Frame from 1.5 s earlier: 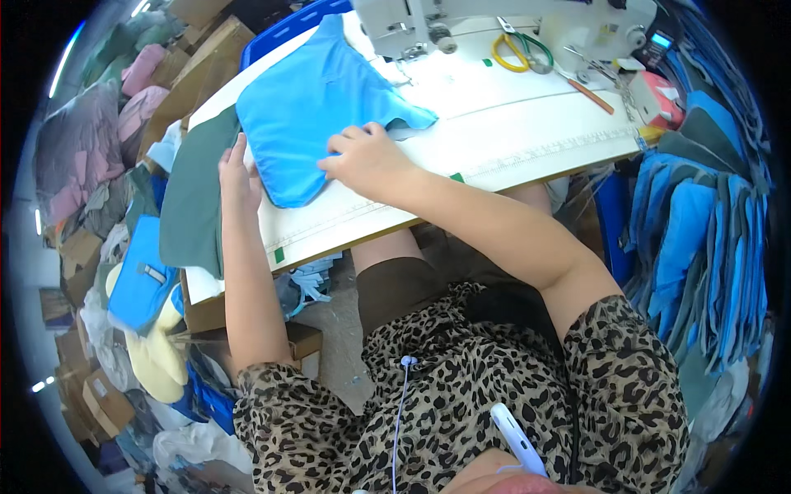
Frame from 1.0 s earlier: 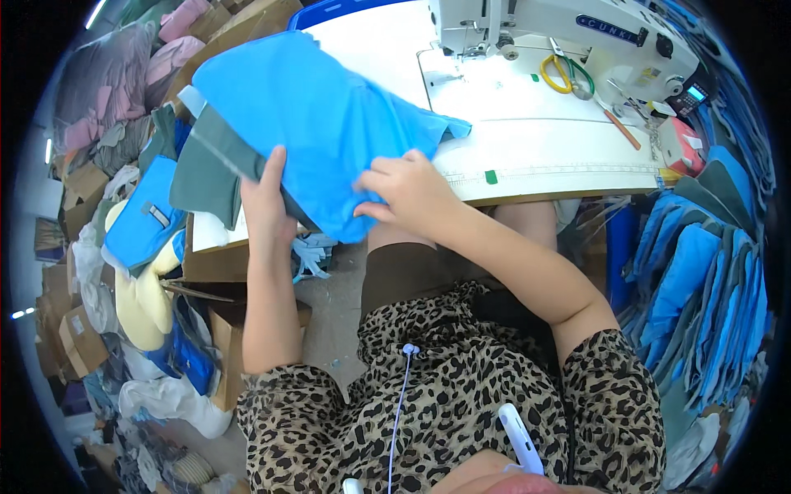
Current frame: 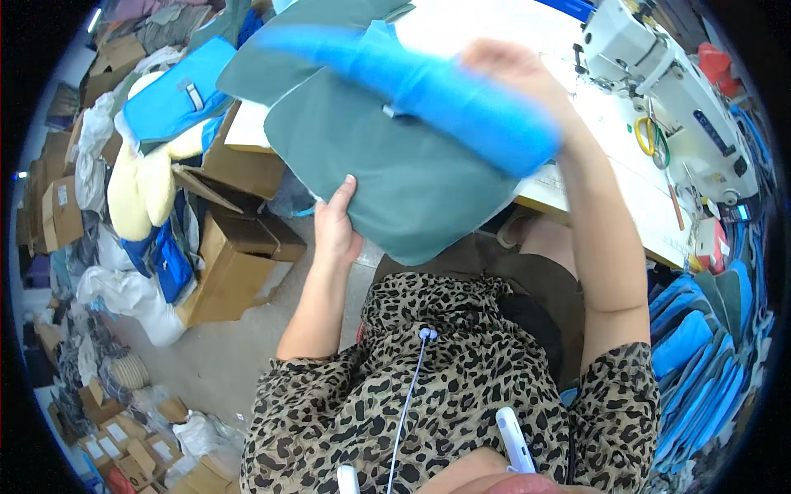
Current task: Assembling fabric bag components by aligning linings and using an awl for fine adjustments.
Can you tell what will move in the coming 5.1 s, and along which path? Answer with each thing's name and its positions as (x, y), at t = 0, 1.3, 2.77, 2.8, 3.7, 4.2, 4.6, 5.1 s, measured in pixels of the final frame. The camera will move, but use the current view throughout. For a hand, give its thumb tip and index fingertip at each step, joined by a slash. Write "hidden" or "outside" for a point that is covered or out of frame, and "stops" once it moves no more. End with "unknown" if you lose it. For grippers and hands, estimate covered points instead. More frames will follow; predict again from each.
blue and green zippered bag panel: (395, 154) (404, 181) (502, 265) (509, 269) (523, 271) (552, 254) (561, 361) (547, 265)
left hand: (351, 176)/(347, 162) (279, 218)/(243, 208) (554, 232)/(539, 224) (566, 243)/(552, 230) (529, 213)/(521, 201) (547, 216)/(566, 124) (592, 359)/(657, 208) (587, 202)/(601, 145)
right hand: (467, 71)/(451, 74) (482, 157)/(482, 160) (587, 271)/(599, 233) (580, 274)/(592, 235) (554, 265)/(556, 232) (593, 243)/(593, 242) (557, 389)/(570, 357) (646, 181)/(644, 179)

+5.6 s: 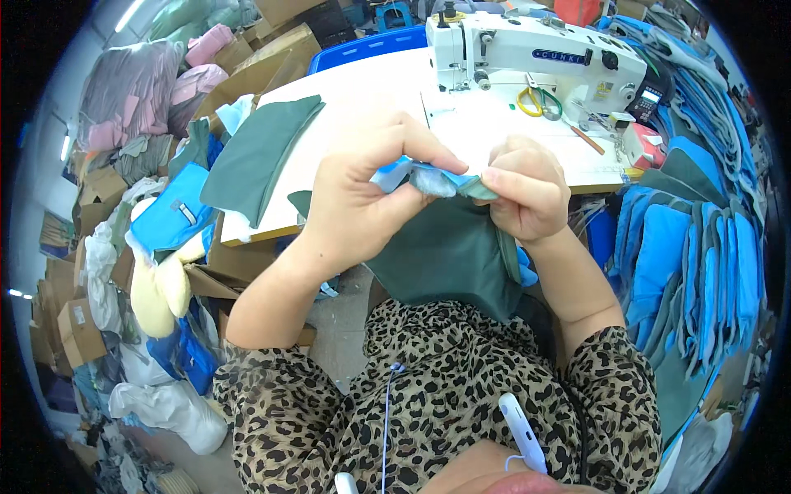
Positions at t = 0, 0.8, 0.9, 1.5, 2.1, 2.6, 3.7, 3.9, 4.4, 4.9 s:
blue and green zippered bag panel: (445, 247) (434, 243) (432, 230) (443, 209) (436, 211) (411, 176) (412, 190) (422, 186) (383, 220) (352, 237)
left hand: (439, 191)/(449, 168) (445, 171)/(446, 156) (443, 148)/(444, 140) (437, 107)/(440, 108) (435, 106)/(432, 99) (422, 90)/(416, 83) (377, 86)/(385, 85) (374, 96)/(377, 83) (296, 130)/(307, 104) (211, 153)/(219, 134)
right hand: (464, 200)/(482, 178) (467, 165)/(471, 157) (470, 142)/(468, 137) (471, 104)/(466, 106) (455, 123)/(456, 106) (444, 157)/(450, 139) (470, 154)/(472, 149) (478, 157)/(475, 157) (474, 264)/(475, 250) (478, 254)/(485, 246)

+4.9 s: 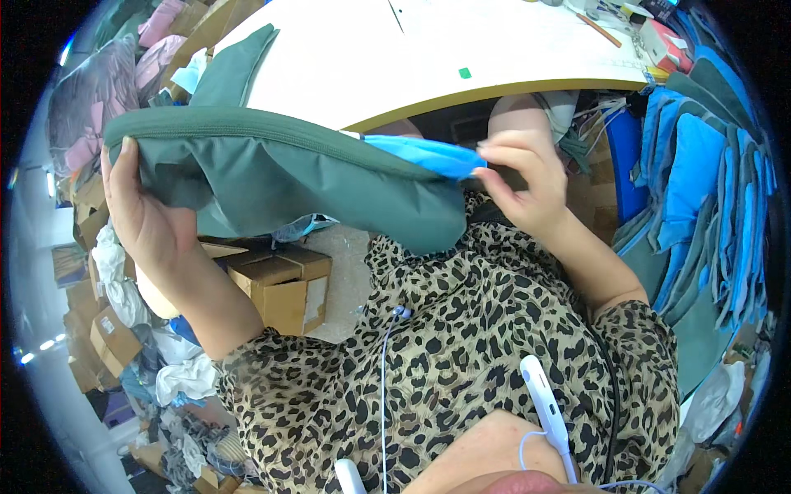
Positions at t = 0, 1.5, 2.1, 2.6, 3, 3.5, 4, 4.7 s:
blue and green zippered bag panel: (303, 179) (369, 145) (378, 120) (429, 118) (443, 119) (425, 104) (424, 107) (424, 100)
left hand: (125, 147)/(128, 122) (181, 140)/(194, 114) (204, 134)/(218, 112) (276, 89)/(275, 87) (368, 77)/(362, 61) (328, 89)/(330, 92) (304, 88)/(306, 92) (290, 73)/(286, 77)
right hand: (481, 165)/(488, 156) (533, 48)/(522, 35) (570, 44)/(568, 37) (532, 18)/(534, 19) (517, 25)/(518, 26) (546, 26)/(542, 26) (558, 24)/(553, 24) (551, 18)/(552, 20)

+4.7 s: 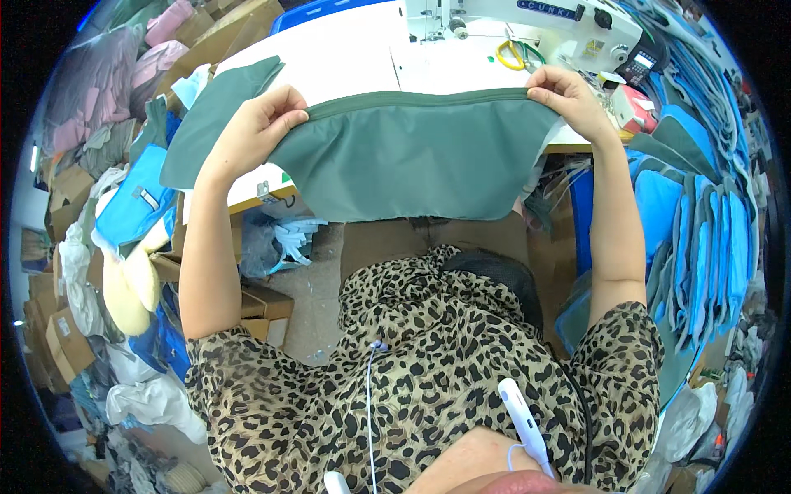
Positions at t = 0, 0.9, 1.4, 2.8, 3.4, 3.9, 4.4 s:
blue and green zippered bag panel: (414, 157) (403, 151) (384, 144) (415, 270) (415, 261) (411, 181) (412, 177)
left hand: (302, 113)/(298, 115) (286, 104)/(286, 105) (241, 81)/(244, 78) (300, 316)/(304, 307) (314, 290)/(314, 282) (294, 151)/(296, 142) (304, 115)/(304, 114)
right hand: (529, 92)/(529, 94) (515, 97)/(517, 100) (514, 108)/(515, 110) (554, 278)/(548, 274) (559, 228)/(553, 221) (541, 126)/(541, 116) (504, 88)/(506, 89)

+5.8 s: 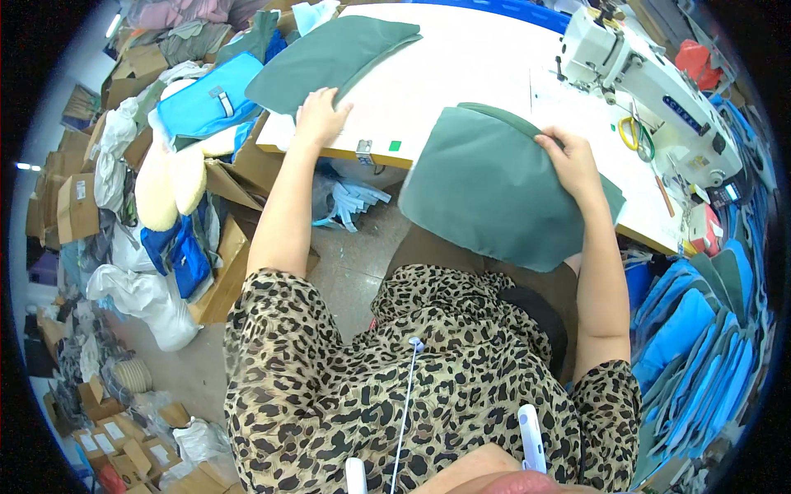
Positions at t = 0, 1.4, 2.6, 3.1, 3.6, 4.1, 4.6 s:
blue and green zippered bag panel: (494, 185) (556, 253) (634, 272) (645, 293) (650, 291) (653, 271) (650, 271)
green zippered bag panel: (328, 59) (440, 151) (526, 148) (537, 180) (534, 191) (528, 180) (524, 172)
left hand: (349, 104)/(333, 89) (403, 34)/(405, 26) outside (340, 26)/(359, 22) (375, 32)/(391, 22) (384, 35)/(389, 33) (385, 25)/(390, 30)
right hand: (541, 137)/(543, 136) (558, 195)/(561, 200) (670, 167)/(663, 164) (668, 206)/(665, 201) (678, 195)/(679, 197) (676, 180)/(680, 185) (676, 167)/(676, 169)

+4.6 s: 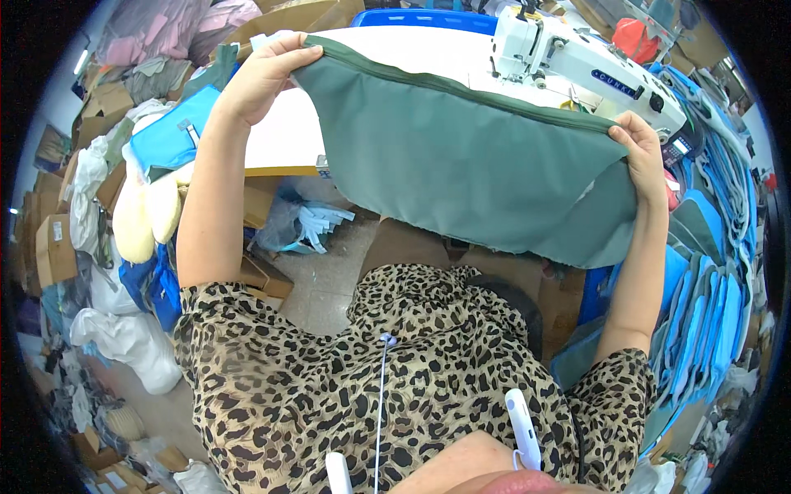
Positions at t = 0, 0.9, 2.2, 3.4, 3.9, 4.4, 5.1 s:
blue and green zippered bag panel: (606, 232) (517, 210) (476, 205) (444, 221) (432, 237) (429, 233) (432, 219)
green zippered bag panel: (455, 158) (303, 140) (305, 115) stops
left hand: (317, 46)/(323, 51) (336, 95)/(313, 70) (445, 141)/(446, 135) (370, 127)/(370, 124) (381, 153)/(366, 130) (363, 165)/(362, 140) (325, 141)/(330, 128)
right hand: (610, 128)/(611, 131) (606, 172)/(611, 152) (529, 218)/(532, 214) (527, 241)/(529, 230) (518, 240)/(522, 235) (515, 246)/(517, 242) (569, 217)/(572, 217)

